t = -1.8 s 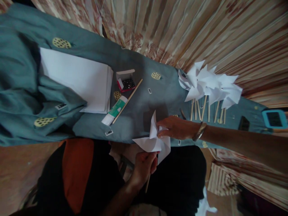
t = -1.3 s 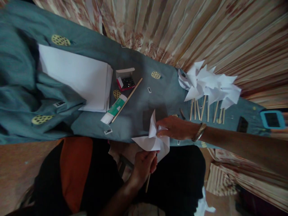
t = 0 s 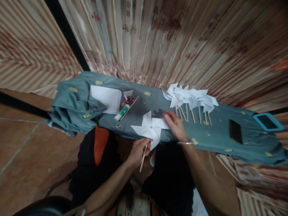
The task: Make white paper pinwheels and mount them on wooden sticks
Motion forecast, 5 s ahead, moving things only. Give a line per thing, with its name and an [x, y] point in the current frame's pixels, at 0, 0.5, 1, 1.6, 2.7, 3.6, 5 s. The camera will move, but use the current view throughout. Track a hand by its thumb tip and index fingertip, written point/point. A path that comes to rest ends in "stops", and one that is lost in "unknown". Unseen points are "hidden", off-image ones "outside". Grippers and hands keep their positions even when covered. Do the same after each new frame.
white paper pinwheel on a wooden stick: [151, 128] [152, 106] [155, 91] [161, 89] [164, 96] [166, 97] [166, 99]
left hand: [152, 138]/[153, 142] [157, 116]/[158, 118] [158, 100]/[158, 102] [161, 104]/[158, 105] [163, 115]/[160, 112] [163, 115]/[160, 113] [162, 118]/[160, 115]
right hand: [165, 115]/[163, 112] [166, 125]/[157, 128] [151, 123]/[150, 128] [154, 118]/[152, 123] [169, 108]/[170, 107] [167, 109]/[167, 108] [177, 109]/[176, 111]

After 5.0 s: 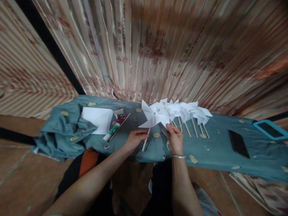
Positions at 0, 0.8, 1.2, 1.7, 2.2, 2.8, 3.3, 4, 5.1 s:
white paper pinwheel on a wooden stick: [154, 116] [152, 115] [153, 115] [154, 115] [153, 115] [153, 115] [156, 124] [154, 121] [151, 118]
left hand: [151, 136]/[150, 133] [152, 134]/[149, 131] [152, 134]/[150, 131] [152, 135]/[150, 132] [152, 135]/[150, 132] [151, 135]/[149, 132] [151, 145]/[149, 142] [149, 141]/[148, 138] [149, 138]/[147, 135]
right hand: [167, 125]/[167, 127] [159, 128]/[159, 133] [155, 128]/[158, 136] [152, 129]/[153, 134] [155, 129]/[157, 135] [167, 126]/[164, 131] [172, 126]/[171, 126] [166, 127]/[166, 128] [160, 129]/[160, 130]

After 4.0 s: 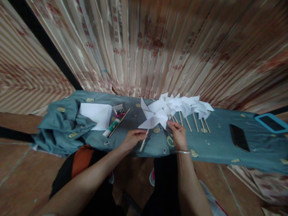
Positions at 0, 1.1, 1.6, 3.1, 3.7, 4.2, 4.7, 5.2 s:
right hand: [167, 122]/[167, 123] [160, 124]/[160, 125] [157, 125]/[158, 127] [169, 121]/[167, 123] [165, 122]/[165, 123] [160, 124]/[160, 127] [155, 125]/[157, 131] [153, 126]/[156, 133]

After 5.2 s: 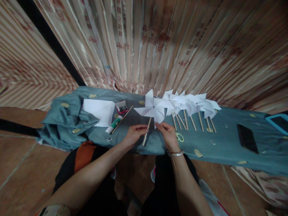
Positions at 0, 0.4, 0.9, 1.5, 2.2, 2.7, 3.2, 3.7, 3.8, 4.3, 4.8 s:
white paper pinwheel on a wooden stick: [153, 110] [154, 110] [155, 110] [155, 110] [156, 111] [153, 108] [152, 108] [152, 108] [153, 108] [152, 106] [152, 100]
left hand: [151, 131]/[149, 127] [152, 131]/[150, 127] [152, 131]/[150, 127] [152, 131]/[150, 129] [152, 132]/[150, 129] [150, 129]/[149, 127] [151, 129]/[149, 126] [151, 129]/[150, 126] [151, 129]/[150, 126] [151, 128]/[150, 125] [151, 123]/[149, 120]
right hand: [156, 123]/[160, 131] [154, 124]/[154, 128] [153, 124]/[153, 128] [177, 120]/[176, 121] [174, 120]/[173, 120] [166, 122]/[166, 122] [159, 125]/[159, 127] [156, 126]/[155, 130] [155, 127]/[155, 130] [147, 130]/[149, 135] [144, 131]/[144, 135]

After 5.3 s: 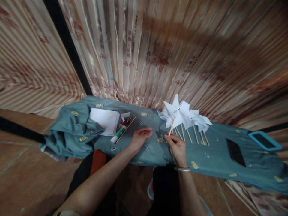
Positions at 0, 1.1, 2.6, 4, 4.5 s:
white paper pinwheel on a wooden stick: [178, 112] [170, 115] stops
left hand: [154, 133]/[152, 130] [135, 132]/[134, 128] [110, 136]/[113, 130] [108, 128]/[108, 128] [108, 125]/[104, 127]
right hand: [165, 136]/[165, 140] [168, 132]/[169, 136] [142, 139]/[146, 133] stops

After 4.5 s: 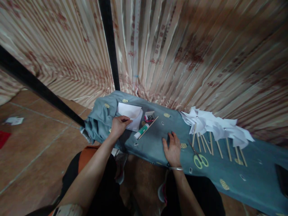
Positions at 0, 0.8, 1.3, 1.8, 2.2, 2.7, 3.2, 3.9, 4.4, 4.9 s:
square sheet of white paper: [130, 116] [130, 116] [155, 126] [179, 148] [182, 147] [202, 142] [207, 143] [175, 143] [175, 139] [169, 137]
left hand: [134, 120]/[130, 120] [130, 119]/[129, 119] [144, 128]/[142, 126] [161, 133]/[158, 132] [167, 136]/[161, 125] [176, 149]/[177, 131] [182, 159]/[182, 138] [164, 146]/[168, 142] [166, 148]/[173, 141] [170, 161]/[173, 147]
right hand: [164, 139]/[168, 133] [164, 139]/[168, 133] [166, 137]/[170, 131] [193, 152]/[187, 146] [194, 150]/[190, 146] [208, 150]/[205, 145] [217, 154]/[212, 149] [183, 153]/[179, 149] [179, 140]/[177, 135] [176, 141]/[174, 136]

